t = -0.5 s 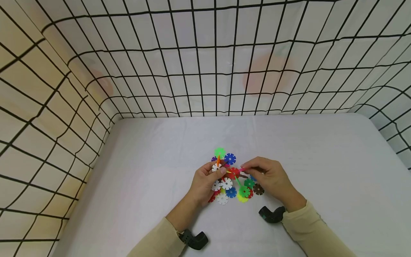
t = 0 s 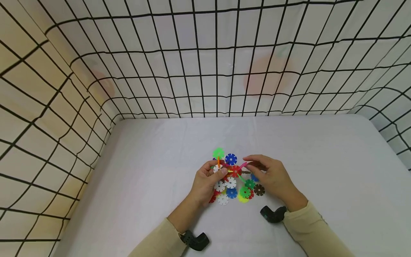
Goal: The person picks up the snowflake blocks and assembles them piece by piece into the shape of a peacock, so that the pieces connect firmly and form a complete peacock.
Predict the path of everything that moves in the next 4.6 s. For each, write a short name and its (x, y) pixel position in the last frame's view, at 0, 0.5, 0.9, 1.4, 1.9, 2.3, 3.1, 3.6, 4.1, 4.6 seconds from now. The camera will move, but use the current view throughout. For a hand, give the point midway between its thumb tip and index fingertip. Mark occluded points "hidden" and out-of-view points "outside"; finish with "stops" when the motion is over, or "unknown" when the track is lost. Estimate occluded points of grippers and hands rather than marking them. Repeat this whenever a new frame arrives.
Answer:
multicolored snowflake block assembly: (227, 171) (223, 167) (218, 165) (221, 168) (221, 167) (221, 168) (221, 168) (220, 165) stops
pink snowflake disc: (243, 165) (230, 150) (217, 150) (221, 151) (219, 151) (220, 151) (223, 153) (218, 150) stops
blue snowflake disc: (254, 178) (256, 175) (250, 171) (244, 165) (244, 166) (243, 167) (242, 169) (238, 163) (238, 160) (241, 159)
right hand: (248, 165) (258, 176) (254, 172) (249, 166) (249, 167) (248, 167) (247, 169) (244, 163) (237, 164) (240, 162)

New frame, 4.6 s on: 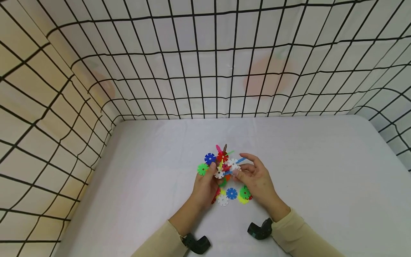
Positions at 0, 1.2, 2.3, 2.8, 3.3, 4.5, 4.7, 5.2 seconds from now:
multicolored snowflake block assembly: (221, 163) (215, 156) (221, 168) (222, 169) (222, 169) (215, 159) (215, 161) (218, 162)
pink snowflake disc: (218, 148) (204, 145) (229, 151) (230, 152) (229, 151) (212, 145) (213, 145) (218, 147)
blue snowflake disc: (241, 160) (230, 146) (239, 170) (239, 171) (239, 169) (228, 150) (229, 153) (233, 154)
blue snowflake disc: (232, 193) (231, 192) (240, 175) (240, 177) (240, 174) (233, 155) (234, 157) (238, 159)
green snowflake disc: (245, 193) (245, 193) (245, 193) (245, 193) (245, 193) (248, 186) (244, 170) (241, 165)
left hand: (222, 160) (213, 158) (223, 163) (225, 165) (223, 163) (218, 160) (217, 161) (220, 161)
right hand: (239, 163) (230, 189) (243, 169) (243, 172) (242, 169) (249, 185) (247, 173) (244, 168)

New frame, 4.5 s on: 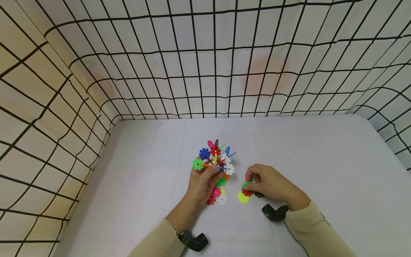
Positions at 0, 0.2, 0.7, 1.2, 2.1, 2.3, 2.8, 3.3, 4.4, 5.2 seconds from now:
multicolored snowflake block assembly: (215, 158) (214, 160) (217, 162) (217, 163) (219, 166) (218, 165) (223, 172) (228, 182) (229, 186) (227, 183)
pink snowflake disc: (211, 144) (212, 144) (217, 146) (214, 148) (217, 149) (215, 148) (227, 154) (243, 170) (245, 183) (243, 178)
blue snowflake disc: (227, 150) (228, 152) (232, 153) (230, 153) (233, 157) (233, 157) (240, 169) (242, 193) (240, 204) (238, 199)
blue snowflake disc: (232, 154) (233, 156) (237, 159) (236, 158) (238, 162) (238, 163) (241, 175) (239, 201) (234, 210) (234, 206)
green snowflake disc: (247, 186) (243, 169) (240, 165) (240, 165) (241, 169) (238, 169) (241, 182) (232, 204) (227, 211) (227, 207)
red snowflake disc: (247, 192) (247, 192) (247, 192) (247, 192) (247, 192) (247, 192) (246, 179) (251, 161) (241, 167) (238, 163)
left hand: (217, 159) (216, 160) (219, 161) (220, 160) (226, 164) (223, 162) (228, 167) (230, 170) (234, 175) (230, 170)
right hand: (248, 185) (246, 173) (243, 168) (242, 168) (242, 171) (242, 176) (247, 179) (252, 163) (244, 170) (252, 187)

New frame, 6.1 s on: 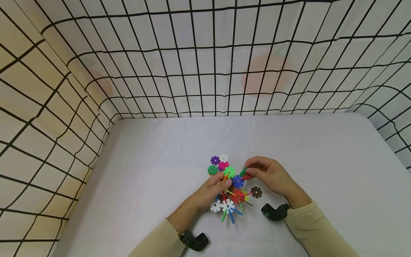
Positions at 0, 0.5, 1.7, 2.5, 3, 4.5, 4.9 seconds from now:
multicolored snowflake block assembly: (231, 194) (231, 194) (223, 174) (223, 175) (227, 180) (221, 164) (217, 159)
pink snowflake disc: (249, 193) (248, 193) (236, 166) (236, 167) hidden (226, 148) (215, 143)
blue snowflake disc: (238, 211) (238, 211) hidden hidden hidden (238, 165) (232, 153)
blue snowflake disc: (232, 218) (232, 217) hidden hidden hidden (240, 171) (236, 158)
green snowflake disc: (224, 217) (223, 216) (227, 197) (226, 197) (228, 204) (236, 177) (235, 166)
red snowflake disc: (247, 177) (247, 177) (228, 154) (230, 156) (237, 162) (212, 144) (202, 144)
dark green snowflake disc: (243, 172) (242, 173) (221, 152) (223, 153) (231, 158) (206, 147) (197, 150)
yellow snowflake disc: (245, 196) (245, 196) (242, 195) (245, 173) (240, 166) (219, 146) (210, 143)
left hand: (236, 182) (236, 180) (222, 161) (223, 163) (228, 166) (221, 160) (221, 159)
right hand: (248, 169) (246, 170) (243, 195) (246, 176) (244, 168) (256, 189) (256, 192)

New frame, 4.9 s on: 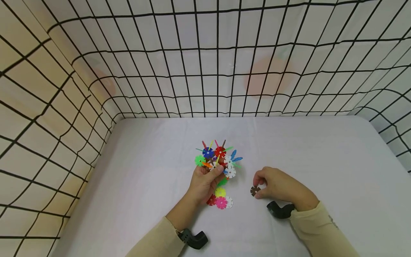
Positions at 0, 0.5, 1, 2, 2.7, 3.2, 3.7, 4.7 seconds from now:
multicolored snowflake block assembly: (218, 159) (215, 158) (213, 157) (213, 156) (215, 157) (213, 156) (207, 154) (212, 156)
pink snowflake disc: (216, 143) (214, 143) (210, 142) (209, 141) (210, 143) (208, 142) (201, 139) (209, 141)
blue snowflake disc: (234, 153) (230, 150) (228, 149) (228, 148) (229, 149) (226, 147) (220, 145) (227, 149)
blue snowflake disc: (238, 159) (235, 154) (233, 153) (232, 152) (234, 153) (232, 150) (226, 147) (232, 153)
green snowflake disc: (237, 166) (235, 161) (232, 160) (233, 159) (236, 160) (233, 157) (227, 154) (231, 160)
red snowflake disc: (204, 144) (200, 145) (197, 145) (197, 145) (196, 147) (194, 147) (188, 145) (195, 144)
dark green snowflake disc: (199, 150) (196, 151) (194, 151) (193, 151) (192, 153) (191, 153) (185, 152) (191, 150)
yellow snowflake disc: (212, 143) (208, 143) (204, 143) (204, 143) (203, 145) (201, 144) (195, 143) (202, 143)
brown snowflake disc: (255, 191) (242, 173) (237, 171) (237, 169) (238, 170) (236, 168) (232, 164) (235, 172)
green snowflake disc: (223, 182) (223, 182) (223, 182) (223, 182) (223, 182) (223, 182) (219, 181) (235, 166)
left hand: (223, 159) (223, 158) (220, 156) (219, 156) (221, 158) (218, 156) (212, 153) (218, 156)
right hand: (257, 193) (246, 175) (243, 175) (243, 174) (244, 173) (238, 170) (225, 185) (241, 166)

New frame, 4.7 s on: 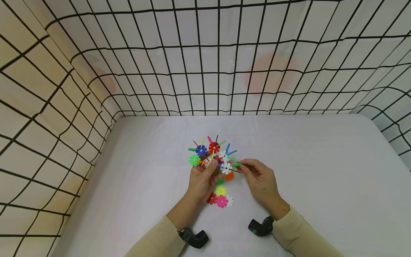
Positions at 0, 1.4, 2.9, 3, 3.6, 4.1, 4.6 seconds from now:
multicolored snowflake block assembly: (213, 155) (217, 158) (226, 171) (227, 173) (232, 182) (233, 190) (234, 193)
pink snowflake disc: (209, 139) (214, 141) (235, 158) (237, 159) (246, 178) (249, 194) (249, 197)
red snowflake disc: (195, 143) (199, 143) (228, 148) (230, 151) (242, 164) (250, 176) (251, 182)
dark green snowflake disc: (192, 149) (196, 149) (221, 147) (223, 149) (236, 159) (241, 167) (246, 175)
yellow snowflake disc: (202, 141) (207, 143) (232, 154) (234, 156) (244, 171) (249, 184) (249, 189)
brown snowflake disc: (236, 171) (236, 177) (224, 197) (223, 198) hidden hidden hidden
green snowflake disc: (236, 165) (237, 169) (229, 193) (229, 196) (220, 202) (217, 208) (217, 211)
left hand: (219, 154) (222, 156) (222, 159) (223, 159) (229, 164) (235, 175) (237, 179)
right hand: (242, 165) (242, 169) (237, 178) (238, 177) (239, 175) (249, 158) (246, 164)

